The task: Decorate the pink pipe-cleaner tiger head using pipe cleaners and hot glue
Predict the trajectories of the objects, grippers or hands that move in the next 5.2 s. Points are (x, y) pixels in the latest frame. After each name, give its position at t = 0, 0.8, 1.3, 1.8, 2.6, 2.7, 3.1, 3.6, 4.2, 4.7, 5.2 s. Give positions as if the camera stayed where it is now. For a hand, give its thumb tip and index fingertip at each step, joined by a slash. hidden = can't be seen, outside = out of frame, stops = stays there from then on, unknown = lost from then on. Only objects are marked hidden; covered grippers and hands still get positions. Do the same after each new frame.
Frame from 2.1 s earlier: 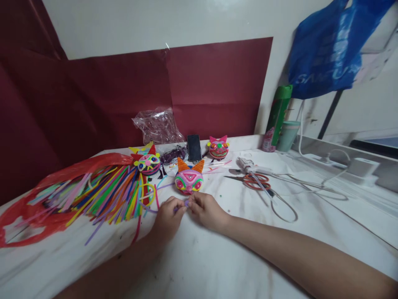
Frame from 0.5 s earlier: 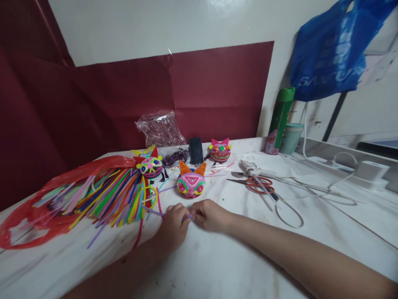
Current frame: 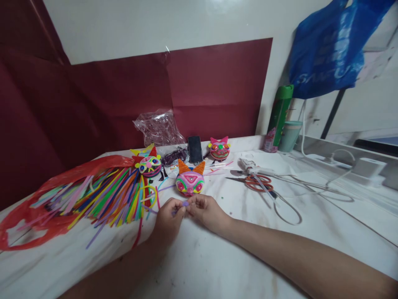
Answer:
purple pipe cleaner: (185, 203) (185, 204) (187, 205) (186, 205) (189, 211) (188, 209) (185, 204) (188, 211) (185, 204) (186, 204) (188, 206)
right hand: (184, 207)/(187, 208) (185, 205)/(188, 210) (189, 205)/(192, 212) (186, 207)/(189, 212) (194, 212)/(193, 217) (190, 210)/(192, 214) (185, 206)/(189, 209) (194, 212)/(192, 215) (185, 208)/(187, 211) (186, 206)/(189, 211) (191, 207)/(193, 212)

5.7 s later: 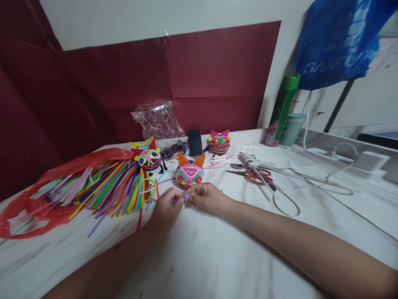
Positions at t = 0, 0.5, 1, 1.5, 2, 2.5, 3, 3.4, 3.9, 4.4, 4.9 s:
purple pipe cleaner: (185, 197) (186, 197) (196, 210) (196, 211) (197, 214) (193, 208) (196, 208) (194, 209) (196, 207) (198, 211) (197, 212)
left hand: (181, 198)/(181, 203) (185, 202)/(184, 208) (191, 212)/(194, 217) (191, 214)/(193, 221) (194, 216)/(194, 222) (190, 209)/(189, 217) (192, 210)/(193, 217) (191, 211)/(190, 217) (193, 211)/(193, 217) (192, 214)/(194, 221) (190, 214)/(192, 221)
right hand: (185, 200)/(186, 201) (186, 198)/(194, 203) (197, 213)/(201, 219) (194, 212)/(202, 217) (199, 217)/(205, 222) (193, 210)/(197, 214) (197, 210)/(204, 217) (194, 211)/(197, 216) (196, 207)/(203, 215) (197, 212)/(204, 217) (197, 214)/(204, 219)

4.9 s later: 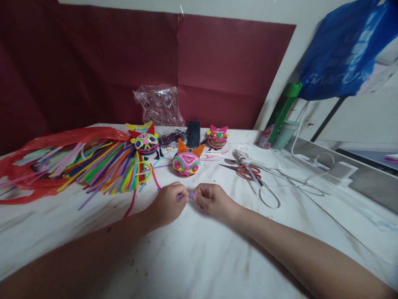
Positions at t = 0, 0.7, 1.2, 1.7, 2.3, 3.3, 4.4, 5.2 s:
right hand: (191, 197)/(197, 202) (189, 194)/(190, 197) (191, 187)/(197, 198) (193, 201)/(201, 205) (190, 191)/(193, 197) (197, 201)/(194, 204) (194, 192)/(196, 199) (190, 197)/(192, 200)

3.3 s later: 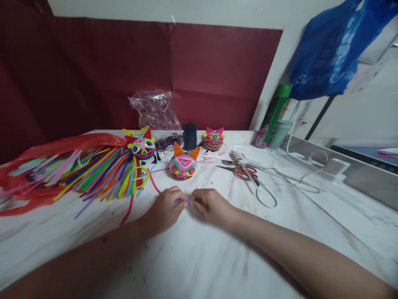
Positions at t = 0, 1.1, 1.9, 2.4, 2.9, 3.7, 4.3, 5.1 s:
purple pipe cleaner: (188, 202) (187, 193) (186, 196) (187, 193) (188, 199) (187, 197) (187, 198) (188, 193)
right hand: (194, 203)/(191, 207) (190, 195)/(192, 201) (187, 201)/(189, 203) (187, 194)/(192, 201) (193, 201)/(192, 207) (188, 198)/(192, 204) (187, 204)/(188, 204) (187, 195)/(194, 202)

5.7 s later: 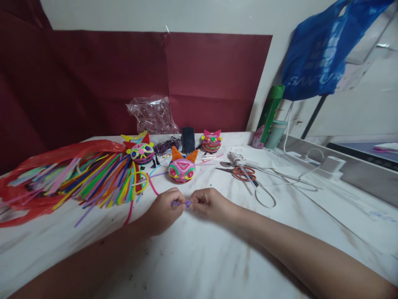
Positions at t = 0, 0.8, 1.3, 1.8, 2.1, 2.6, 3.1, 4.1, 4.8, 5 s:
purple pipe cleaner: (187, 203) (187, 196) (186, 203) (188, 195) (188, 199) (190, 210) (186, 197) (187, 204) (189, 199) (189, 204)
left hand: (183, 204)/(183, 209) (184, 199)/(184, 205) (184, 204)/(183, 210) (187, 202)/(186, 207) (184, 202)/(183, 207) (187, 212)/(186, 216) (183, 200)/(181, 205) (186, 205)/(183, 211) stops
right hand: (188, 208)/(193, 211) (187, 196)/(193, 203) (188, 206)/(193, 210) (186, 194)/(192, 203) (189, 200)/(196, 206) (198, 213)/(196, 217) (185, 199)/(188, 203) (187, 205)/(190, 209) (189, 199)/(194, 205) (192, 205)/(195, 210)

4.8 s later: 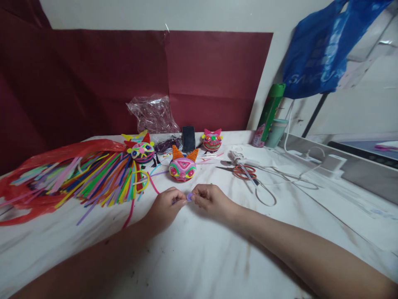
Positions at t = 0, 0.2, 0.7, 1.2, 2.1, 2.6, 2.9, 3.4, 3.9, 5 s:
purple pipe cleaner: (189, 197) (189, 202) (187, 199) (188, 196) (186, 194) (187, 194) (189, 194) (187, 200) (189, 192) (190, 206)
right hand: (190, 197)/(195, 203) (192, 203)/(195, 208) (187, 202)/(190, 206) (187, 196)/(193, 203) (186, 196)/(190, 201) (186, 194)/(191, 202) (188, 194)/(195, 202) (186, 203)/(195, 207) (188, 191)/(194, 200) (196, 206)/(198, 212)

